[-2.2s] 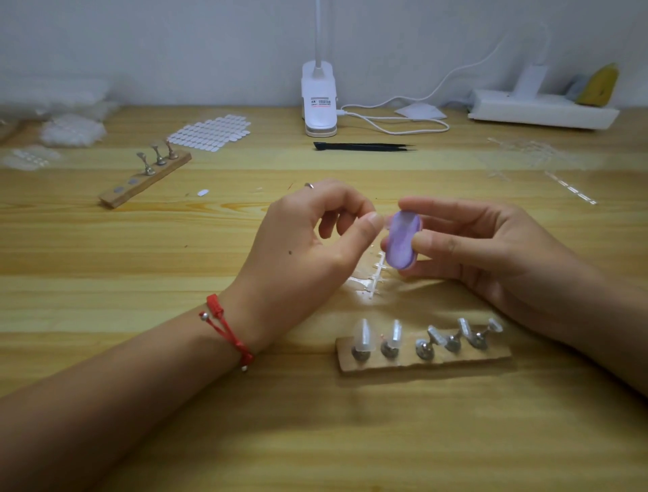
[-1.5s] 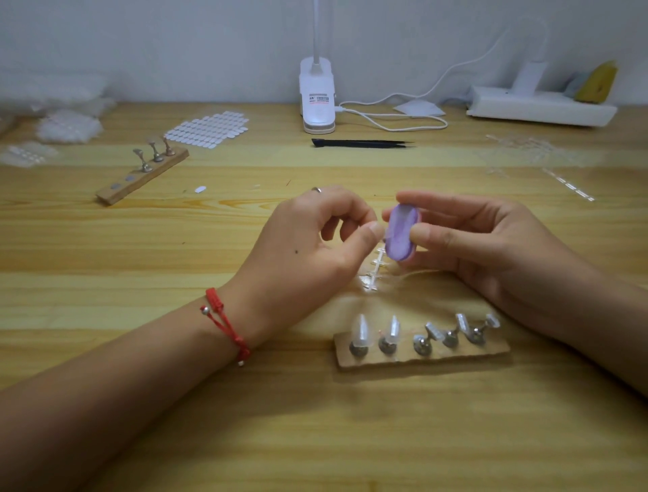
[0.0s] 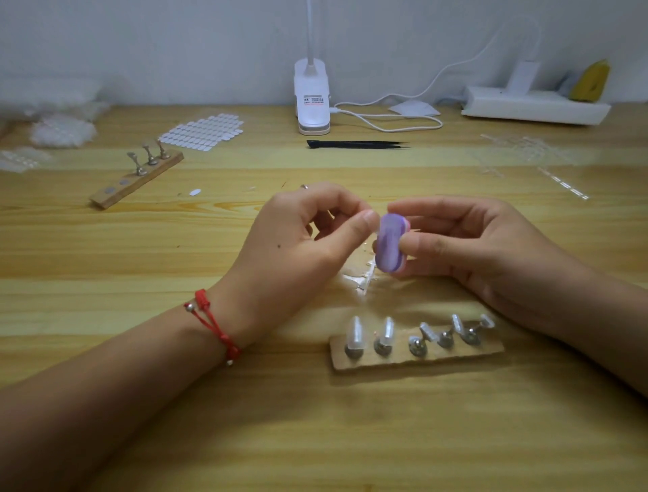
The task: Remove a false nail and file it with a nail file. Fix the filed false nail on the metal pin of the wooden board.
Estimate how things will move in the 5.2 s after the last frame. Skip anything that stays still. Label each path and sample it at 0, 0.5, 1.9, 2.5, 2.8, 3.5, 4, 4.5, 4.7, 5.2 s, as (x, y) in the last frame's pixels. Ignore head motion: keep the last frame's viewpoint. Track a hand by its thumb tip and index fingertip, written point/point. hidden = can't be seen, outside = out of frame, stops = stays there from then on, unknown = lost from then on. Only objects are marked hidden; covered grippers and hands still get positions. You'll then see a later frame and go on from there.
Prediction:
purple oval nail buffer: (391, 242) (404, 221) (404, 211) (414, 202) (399, 238) (399, 239) (398, 242) (440, 237) (438, 256) (443, 255)
clear false nail: (378, 216) (384, 224) (366, 198) (375, 214) (385, 233) (370, 203) (369, 202) (383, 202) (402, 219) (403, 233)
left hand: (382, 218)/(379, 233) (386, 226)/(376, 241) (368, 202)/(367, 214) (376, 216)/(376, 231) (386, 236)/(382, 249) (376, 209)/(372, 224) (377, 208)/(371, 223) (386, 204)/(382, 213) (401, 224)/(397, 229) (428, 252)/(403, 232)
right hand: (414, 245)/(383, 212) (422, 228)/(402, 187) (429, 218)/(433, 186) (440, 200)/(453, 175) (408, 232)/(429, 209) (413, 239)/(450, 228) (410, 240)/(456, 232) (419, 209)/(408, 220) (397, 244)/(399, 242) (410, 223)/(400, 252)

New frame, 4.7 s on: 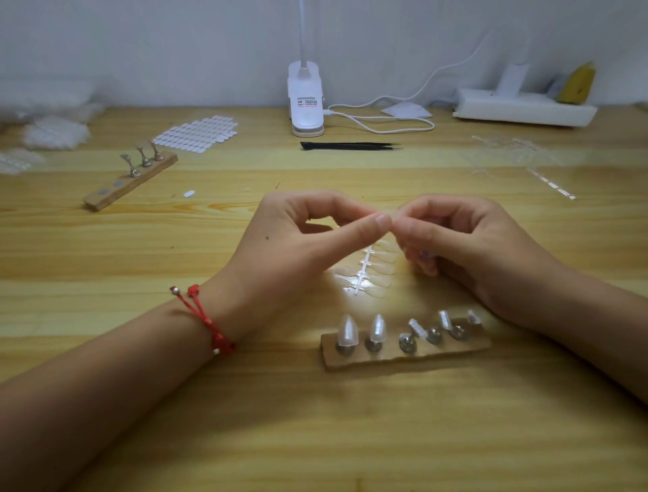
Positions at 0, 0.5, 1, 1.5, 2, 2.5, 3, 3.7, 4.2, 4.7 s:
purple oval nail buffer: (426, 255) (431, 253) (452, 241) (451, 245) (451, 245) (449, 247) (448, 246) (449, 245) (448, 245) (459, 225)
clear false nail: (391, 219) (391, 232) (427, 278) (415, 328) (414, 326) stops
left hand: (391, 224)/(387, 228) (417, 251)/(392, 232) (463, 311)/(435, 278) (476, 364)/(449, 302) (467, 360)/(442, 305) (467, 361)/(430, 312) (474, 356)/(428, 289) (465, 349)/(429, 309) (470, 364)/(432, 306) (489, 301)/(437, 265)
right hand: (386, 243)/(389, 241) (399, 222)/(390, 251) (417, 210)/(399, 217) (410, 215)/(399, 223) (409, 216)/(397, 223) (409, 217)/(396, 226) (409, 218)/(397, 226) (410, 218)/(397, 226) (409, 217)/(396, 226) (424, 196)/(415, 201)

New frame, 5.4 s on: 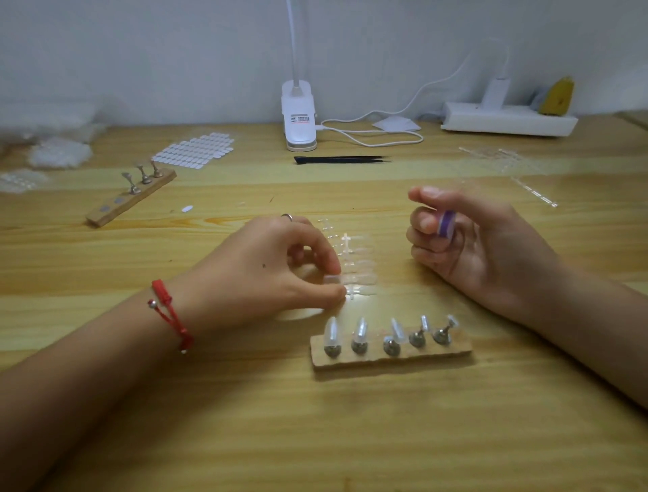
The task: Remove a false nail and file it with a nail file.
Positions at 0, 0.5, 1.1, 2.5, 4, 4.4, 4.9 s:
purple oval nail buffer: (446, 224) (418, 236) (427, 233) (435, 231) (403, 220) (376, 243) (375, 244)
clear plastic strip of false nails: (349, 266) (379, 214) (379, 212) (336, 267) stops
clear false nail: hidden hidden (366, 238) (330, 211) (360, 226) (362, 230) (364, 240)
left hand: (351, 294)/(342, 281) (376, 252)/(372, 239) (364, 247)/(340, 222) (336, 214)/(319, 206) (365, 231)/(367, 238) (365, 231)/(368, 242) (366, 240)/(368, 253)
right hand: (420, 197)/(410, 194) (376, 246)/(371, 250) (386, 244)/(381, 250) (380, 226)/(373, 214) (409, 206)/(377, 191) (392, 240)/(363, 217) (393, 250)/(365, 219)

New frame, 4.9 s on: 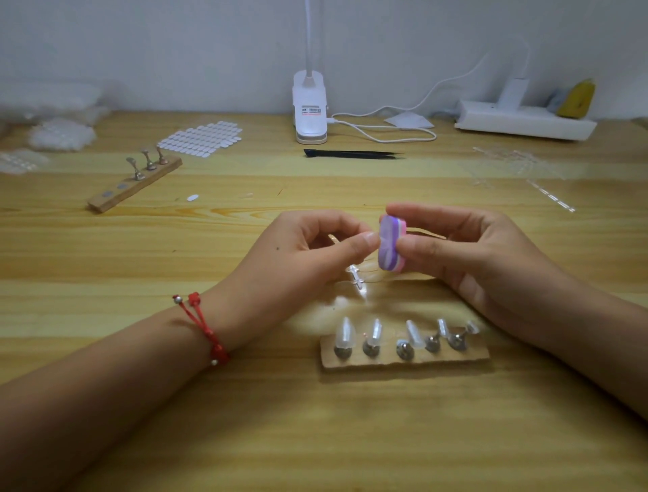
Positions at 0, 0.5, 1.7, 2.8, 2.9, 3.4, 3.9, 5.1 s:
purple oval nail buffer: (391, 242) (390, 244) (399, 231) (395, 239) (391, 245) (391, 246) (401, 230) (391, 235)
clear false nail: (380, 237) (380, 236) (383, 239) (380, 234) (383, 239) (381, 235) (386, 252) (373, 228)
left hand: (381, 238)/(384, 252) (380, 236)/(382, 249) (384, 238)/(382, 249) (387, 235)/(382, 247) (389, 242)/(387, 250) (388, 240)/(387, 246) (393, 253)/(390, 258) (373, 228)/(370, 237)
right hand: (411, 249)/(381, 215) (406, 253)/(378, 216) (416, 239)/(393, 206) (415, 245)/(387, 211) (408, 254)/(380, 215) (410, 250)/(382, 213) (416, 237)/(391, 203) (409, 244)/(386, 213)

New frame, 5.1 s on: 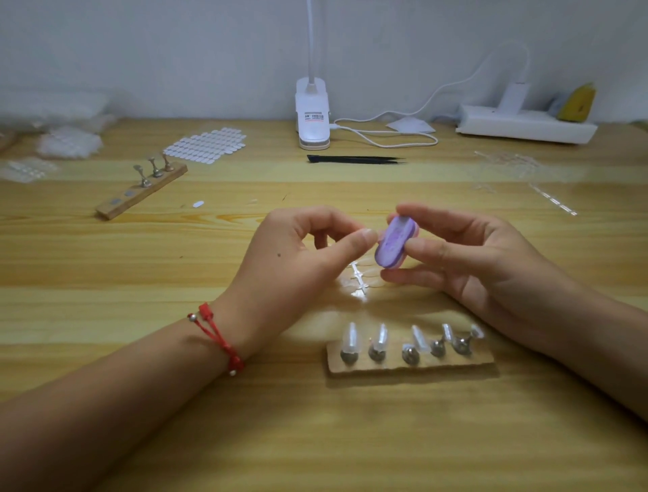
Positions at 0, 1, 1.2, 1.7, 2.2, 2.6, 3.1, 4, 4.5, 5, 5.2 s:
purple oval nail buffer: (396, 241) (403, 229) (398, 238) (405, 228) (400, 236) (388, 254) (404, 228) (396, 240) (393, 252) (391, 261) (395, 256)
clear false nail: (378, 234) (379, 241) (379, 238) (379, 248) (374, 240) (371, 242) (379, 252) (381, 245) (370, 235) (375, 250) (382, 263)
left hand: (378, 234)/(375, 243) (382, 238)/(374, 252) (383, 235)/(375, 249) (380, 249)/(371, 263) (377, 242)/(372, 253) (370, 239)/(368, 250) (377, 249)/(373, 260) (385, 245)/(381, 258) (376, 236)/(369, 253) (377, 250)/(373, 263) (387, 258)/(377, 273)
right hand: (413, 250)/(390, 219) (423, 237)/(403, 203) (417, 248)/(394, 214) (423, 235)/(410, 201) (420, 245)/(399, 210) (407, 262)/(379, 224) (422, 239)/(398, 207) (416, 242)/(393, 216) (415, 250)/(385, 224) (408, 257)/(376, 230) (411, 252)/(379, 231)

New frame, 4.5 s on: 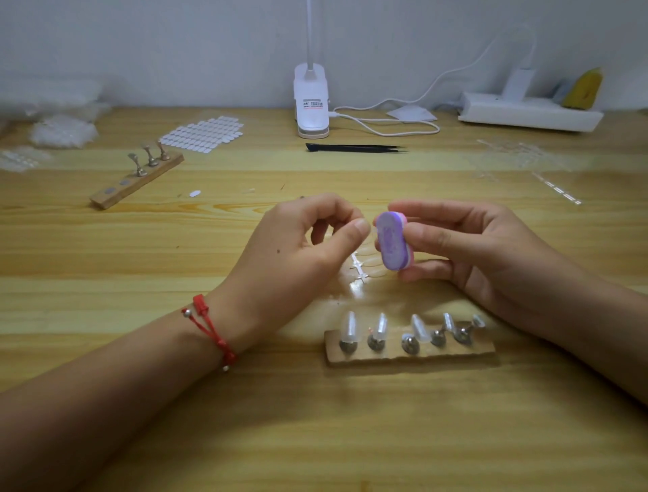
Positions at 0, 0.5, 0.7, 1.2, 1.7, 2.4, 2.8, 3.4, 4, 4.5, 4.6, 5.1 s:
purple oval nail buffer: (393, 240) (390, 249) (395, 244) (404, 253) (393, 242) (385, 252) (387, 244) (389, 238) (392, 233) (393, 227) (388, 236) (424, 190)
clear false nail: (370, 223) (375, 238) (382, 252) (364, 219) (378, 218) (369, 224) (372, 233) (372, 237) (374, 237) (364, 208) (367, 218) (366, 225)
left hand: (375, 224)/(368, 241) (376, 238)/(372, 252) (387, 247)/(377, 262) (368, 222)/(364, 236) (376, 220)/(374, 231) (369, 226)/(367, 237) (378, 230)/(370, 244) (376, 233)/(367, 248) (376, 235)/(371, 246) (360, 207)/(363, 218) (368, 218)/(369, 230) (367, 220)/(359, 240)
right hand: (416, 238)/(385, 212) (408, 245)/(376, 218) (412, 240)/(379, 219) (417, 244)/(378, 226) (415, 238)/(387, 203) (410, 249)/(386, 211) (409, 242)/(386, 200) (413, 238)/(390, 205) (414, 231)/(396, 200) (419, 238)/(400, 194) (413, 248)/(393, 203) (445, 197)/(438, 163)

